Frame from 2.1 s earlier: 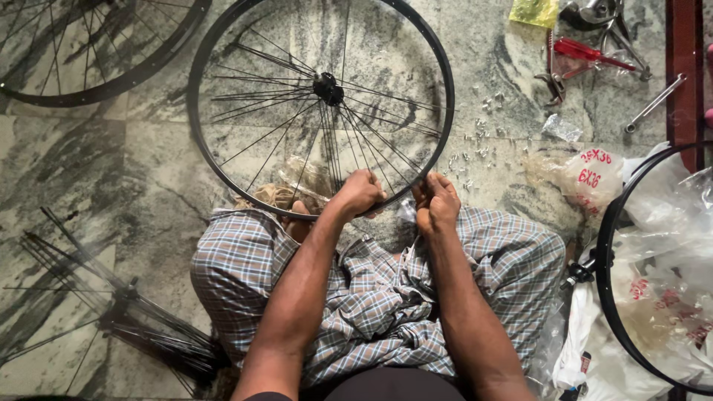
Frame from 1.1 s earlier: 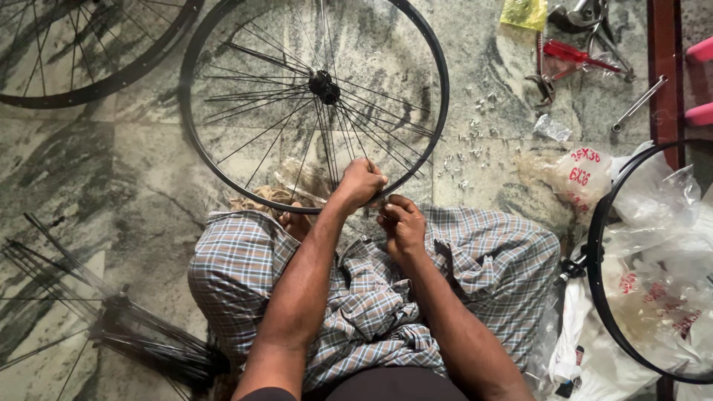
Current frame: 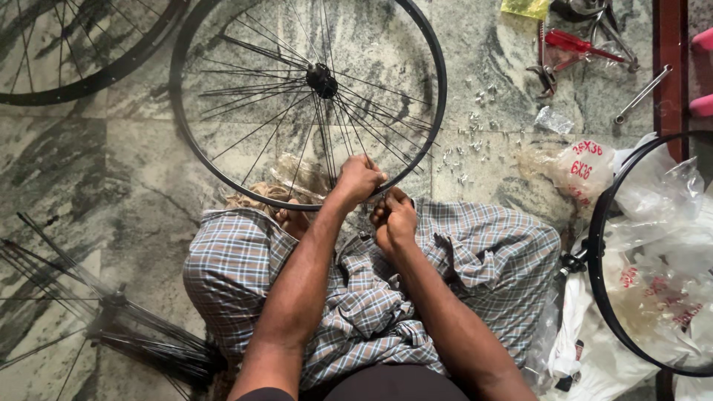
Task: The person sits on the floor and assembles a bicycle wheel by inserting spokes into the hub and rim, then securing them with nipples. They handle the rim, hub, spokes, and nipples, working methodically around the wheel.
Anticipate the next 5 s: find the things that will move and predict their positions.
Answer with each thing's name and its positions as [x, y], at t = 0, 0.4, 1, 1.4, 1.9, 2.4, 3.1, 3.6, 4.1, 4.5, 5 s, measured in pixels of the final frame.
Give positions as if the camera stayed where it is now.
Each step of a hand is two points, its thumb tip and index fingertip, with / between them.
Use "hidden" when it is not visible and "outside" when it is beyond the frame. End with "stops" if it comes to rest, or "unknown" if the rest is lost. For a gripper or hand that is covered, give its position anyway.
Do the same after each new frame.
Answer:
left hand: [386, 177]/[377, 177] [388, 177]/[378, 177] [387, 180]/[377, 179] [377, 181]/[376, 180] [350, 180]/[339, 174] [384, 176]/[377, 180] [385, 184]/[379, 182] stops
right hand: [391, 197]/[391, 191] [394, 191]/[387, 194] [390, 197]/[389, 195] [387, 195]/[386, 198] [419, 191]/[422, 185] [405, 190]/[403, 190] [408, 189]/[407, 188] [395, 200]/[395, 196] [395, 200]/[396, 197] [400, 191]/[393, 194] [403, 192]/[397, 195]

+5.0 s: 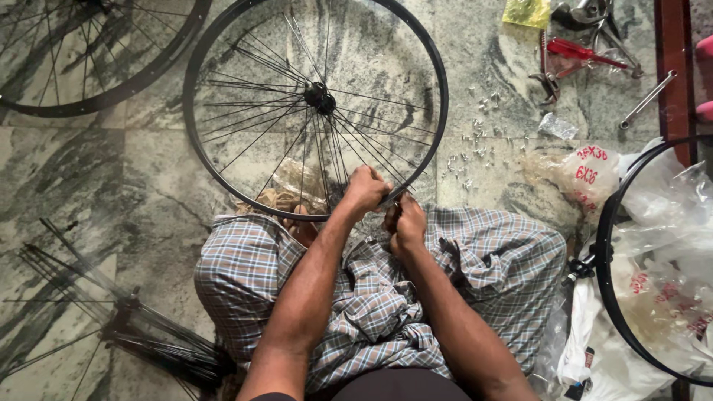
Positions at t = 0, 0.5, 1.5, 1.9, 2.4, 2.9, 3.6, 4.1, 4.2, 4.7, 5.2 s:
partly laced black bicycle wheel: [319, 99] [318, 99] [315, 101] [314, 104] [316, 98] [315, 98] [327, 118] [327, 118] [327, 118] [314, 110] [310, 108]
left hand: [390, 185]/[383, 188] [390, 187]/[382, 190] [338, 184]/[331, 184] [343, 145]/[342, 146] [343, 116]/[342, 113] [334, 93]/[341, 97] [393, 192]/[388, 196] [390, 187]/[385, 191] [398, 200]/[390, 198] [389, 188]/[383, 192] [392, 182]/[384, 184]
right hand: [404, 196]/[398, 200] [401, 203]/[402, 197] [444, 193]/[447, 185] [450, 188]/[448, 180] [444, 180]/[441, 176] [434, 179]/[430, 181] [431, 177]/[430, 180] [432, 176]/[431, 179] [432, 177]/[431, 179] [428, 172]/[427, 173] [400, 204]/[398, 207]

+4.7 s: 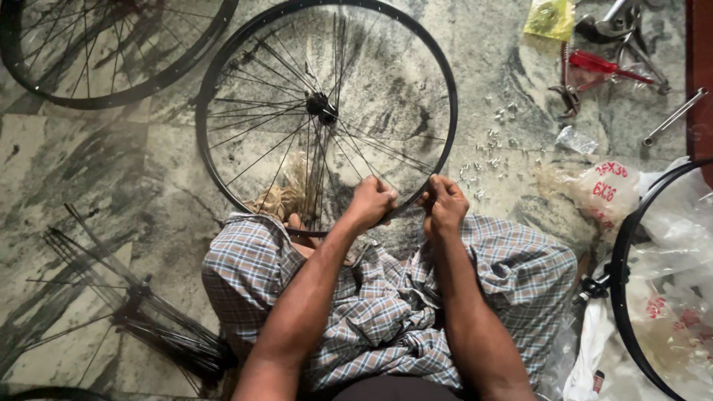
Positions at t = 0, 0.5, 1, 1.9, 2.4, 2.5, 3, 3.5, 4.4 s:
left hand: [394, 191]/[389, 195] [397, 186]/[389, 187] [400, 179]/[391, 178] [400, 186]/[393, 190] [398, 191]/[387, 190] [396, 194]/[385, 195] [397, 185]/[386, 186] [393, 180]/[384, 185] [399, 187]/[391, 197]
right hand: [436, 176]/[435, 178] [405, 208]/[403, 211] [413, 202]/[414, 197] [408, 206]/[412, 205] [408, 204]/[414, 200] [408, 203]/[414, 200] [396, 207]/[400, 206] [398, 206]/[402, 204] [396, 202]/[403, 202]

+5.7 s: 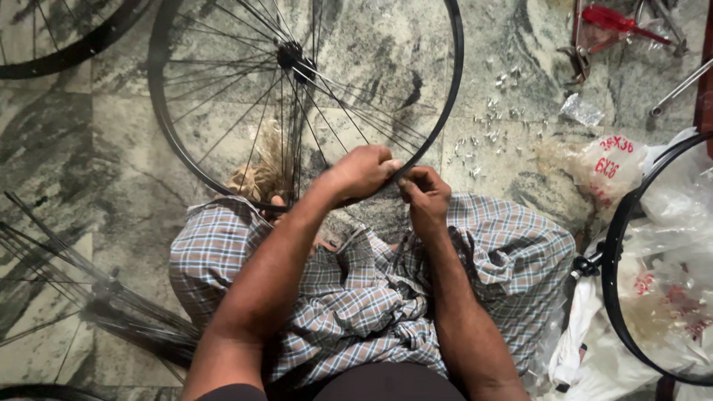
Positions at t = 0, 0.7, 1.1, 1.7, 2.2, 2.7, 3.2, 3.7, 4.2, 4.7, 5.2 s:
partly laced black bicycle wheel: [299, 63] [299, 64] [305, 63] [313, 74] stops
left hand: [401, 165]/[391, 174] [397, 167]/[386, 177] [386, 180]/[381, 188] [340, 205]/[332, 203] [384, 174]/[377, 175] [392, 174]/[380, 171] [389, 177]/[378, 171] [387, 178]/[377, 174] [388, 179]/[378, 176] [390, 179]/[378, 179] [392, 174]/[382, 172]
right hand: [401, 182]/[406, 179] [399, 184]/[403, 184] [445, 174]/[443, 165] [436, 172]/[436, 168] [439, 169]/[436, 167] [428, 181]/[430, 181] [401, 199]/[403, 194] [385, 208]/[387, 205] [393, 203]/[399, 203] [392, 202]/[400, 202] [397, 198]/[401, 199]

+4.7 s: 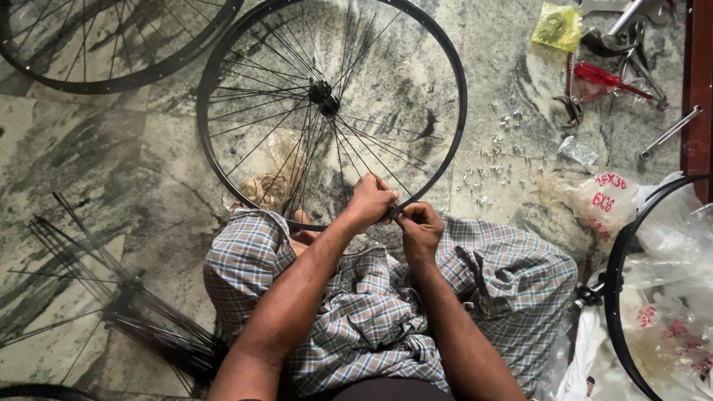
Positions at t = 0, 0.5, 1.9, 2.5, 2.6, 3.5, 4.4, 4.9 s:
partly laced black bicycle wheel: [326, 99] [327, 100] [337, 89] stops
left hand: [397, 193]/[385, 193] [399, 189]/[389, 187] [407, 200]/[399, 208] [411, 192]/[400, 203] [409, 190]/[397, 202] stops

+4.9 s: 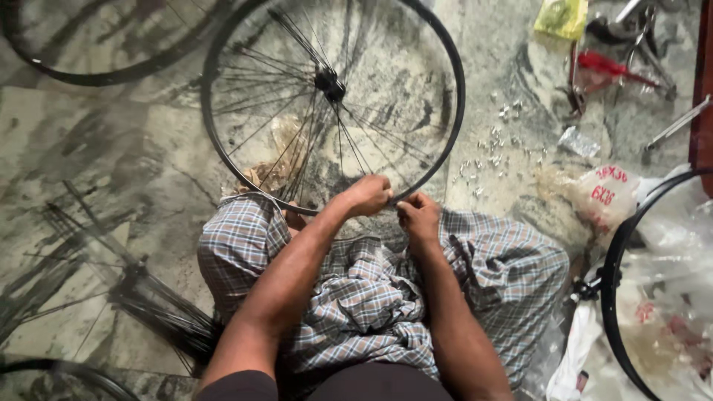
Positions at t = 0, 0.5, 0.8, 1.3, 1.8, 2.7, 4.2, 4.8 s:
partly laced black bicycle wheel: [331, 86] [361, 115] [364, 123] [337, 113] [334, 118] [324, 119] [338, 125] [318, 106]
left hand: [396, 191]/[386, 197] [389, 217]/[378, 215] [363, 230]/[356, 227] [352, 210]/[349, 206] [358, 172]/[349, 156] [360, 152]/[353, 149] [384, 228]/[376, 232] [389, 191]/[381, 191]
right hand: [399, 202]/[403, 206] [424, 215]/[423, 214] [416, 216]/[416, 213] [394, 200]/[396, 202] [352, 112]/[344, 115] [402, 141]/[404, 141] [408, 214]/[411, 238] [429, 204]/[426, 196]

